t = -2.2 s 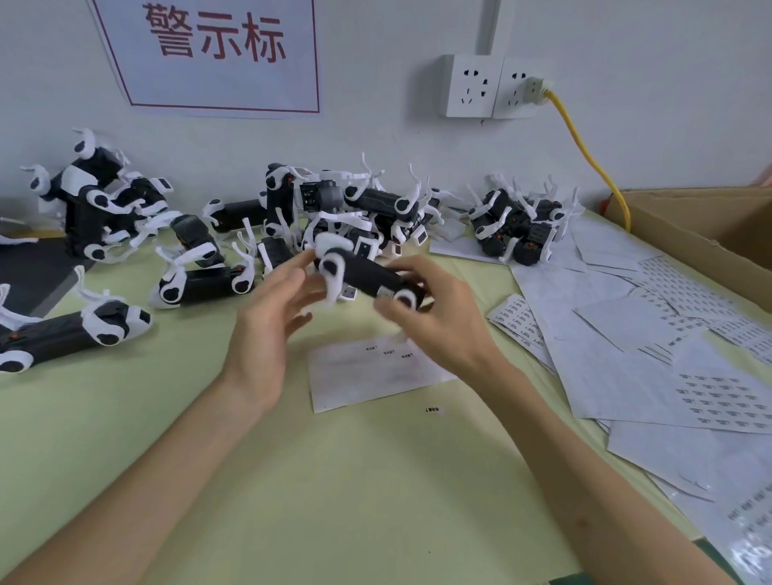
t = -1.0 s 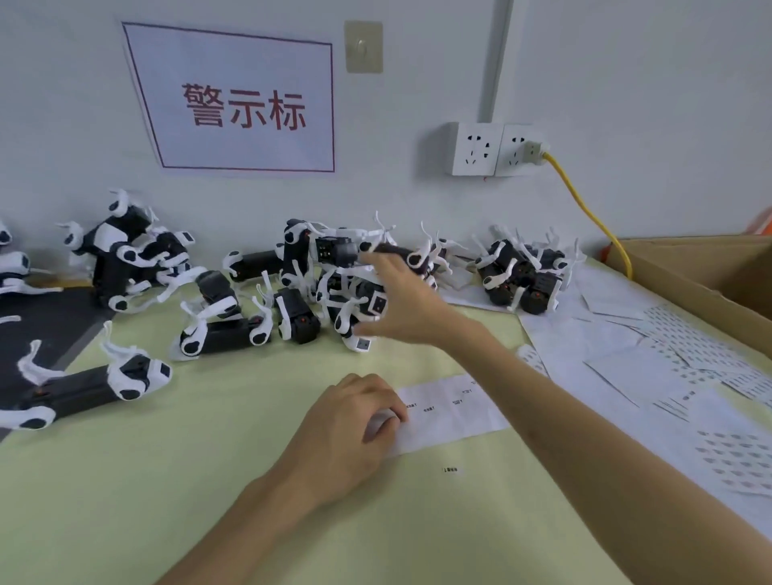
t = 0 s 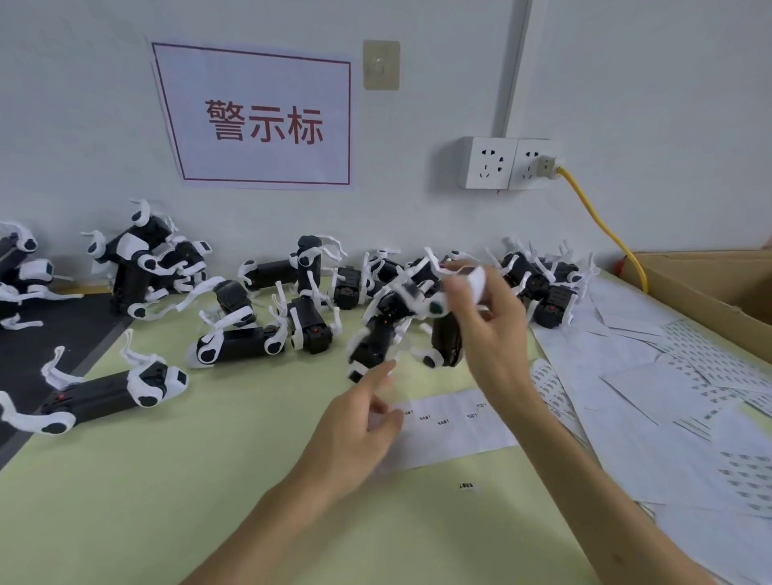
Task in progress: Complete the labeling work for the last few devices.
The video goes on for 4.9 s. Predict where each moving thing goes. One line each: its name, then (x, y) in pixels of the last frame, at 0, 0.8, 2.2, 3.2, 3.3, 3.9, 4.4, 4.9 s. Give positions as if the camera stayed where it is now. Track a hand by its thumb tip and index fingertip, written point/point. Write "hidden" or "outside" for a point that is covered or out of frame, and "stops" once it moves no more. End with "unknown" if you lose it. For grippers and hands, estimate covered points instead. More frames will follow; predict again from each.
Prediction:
black and white robot dog toy: (449, 323) (405, 380) (324, 374) (347, 386) stops
white label backing sheet: (444, 428) (444, 428) (409, 436) (404, 397) (404, 401) stops
black and white robot dog toy: (378, 338) (404, 345) stops
left hand: (398, 407)/(399, 358) (400, 368)/(409, 364) (332, 327)/(350, 344) (378, 381)/(365, 374) (384, 389)/(356, 388) (383, 388)/(347, 392) (392, 395)/(367, 395) (386, 392)/(363, 390)
right hand: (447, 279)/(442, 278) (387, 370)/(381, 322) (402, 442)/(406, 402) (396, 370)/(403, 368) (398, 371)/(403, 374) (396, 375)/(402, 386) (415, 366)/(410, 379) (403, 368)/(402, 378)

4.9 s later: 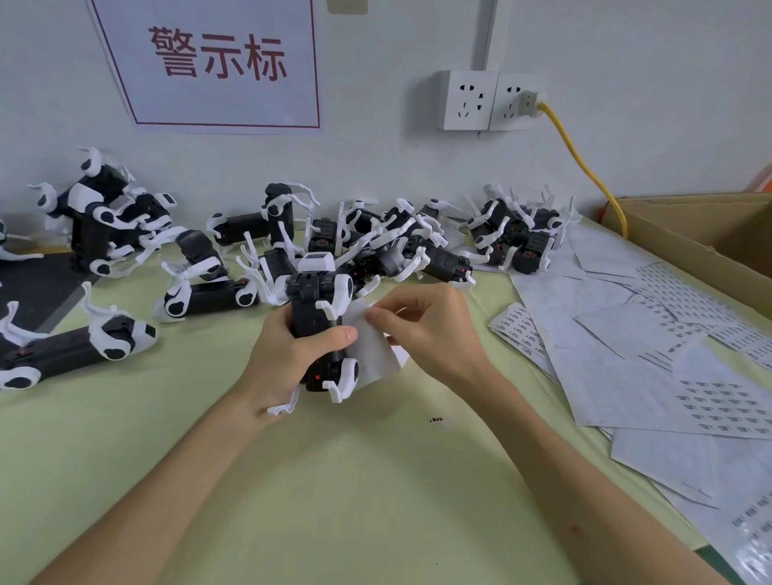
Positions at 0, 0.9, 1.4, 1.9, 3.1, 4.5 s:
black and white robot dog toy: (317, 329) (288, 305) (303, 314) (318, 323) (296, 294) (342, 328)
white label backing sheet: (373, 345) (408, 355) stops
small white label sticker: hidden (387, 281) (378, 283) (375, 282) hidden (368, 297)
left hand: (355, 333)/(331, 331) (329, 304)/(313, 312) unknown
right hand: (374, 310)/(373, 320) (397, 294)/(388, 278) (389, 292)/(383, 273) (386, 284)/(384, 288) (346, 304)/(328, 312) (371, 298)/(373, 307)

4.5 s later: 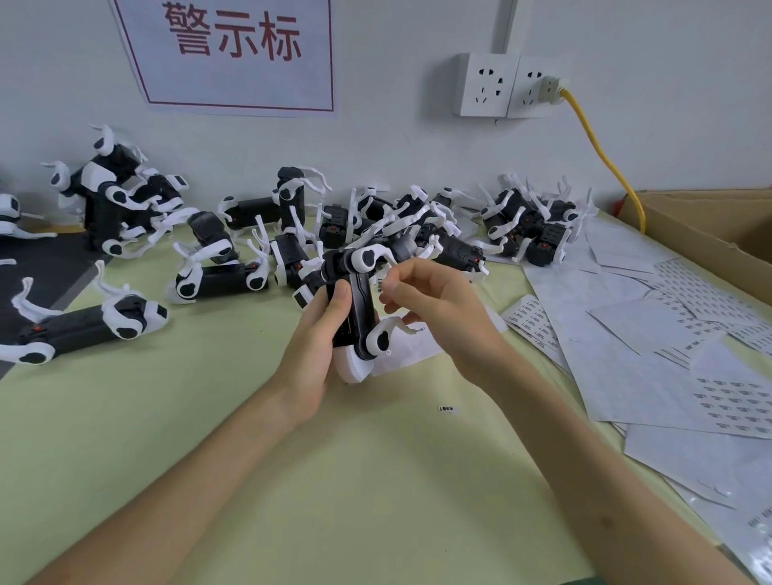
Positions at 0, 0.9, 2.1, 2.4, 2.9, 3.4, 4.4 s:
black and white robot dog toy: (353, 314) (357, 313) (355, 313) (357, 319) (357, 319) (353, 313) (382, 312)
small white label sticker: (381, 283) (374, 286) (362, 279) (366, 285) (372, 294) (365, 286) hidden
left hand: (348, 282)/(375, 289) (355, 289)/(373, 288) (342, 278)/(388, 283) (350, 285)/(392, 282) (352, 283)/(396, 284) (345, 278)/(389, 280) (386, 300)/(403, 283)
right hand: (384, 284)/(386, 294) (378, 281)/(376, 296) (363, 285)/(379, 303) (367, 290)/(392, 314) (373, 295)/(405, 315) (362, 308)/(386, 314) (393, 272)/(387, 256)

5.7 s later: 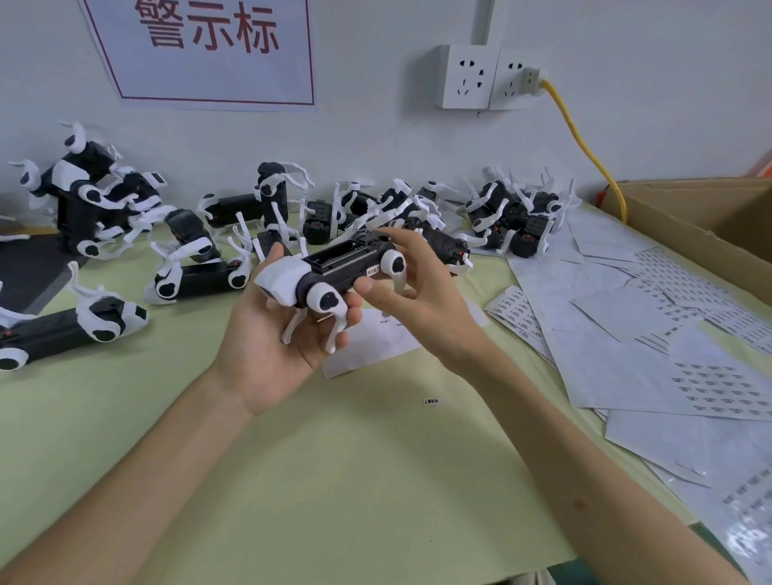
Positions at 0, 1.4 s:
black and white robot dog toy: (338, 270) (755, 128)
left hand: (287, 245)/(361, 277) (332, 288)/(355, 311)
right hand: (354, 280)/(369, 234) outside/(712, 174)

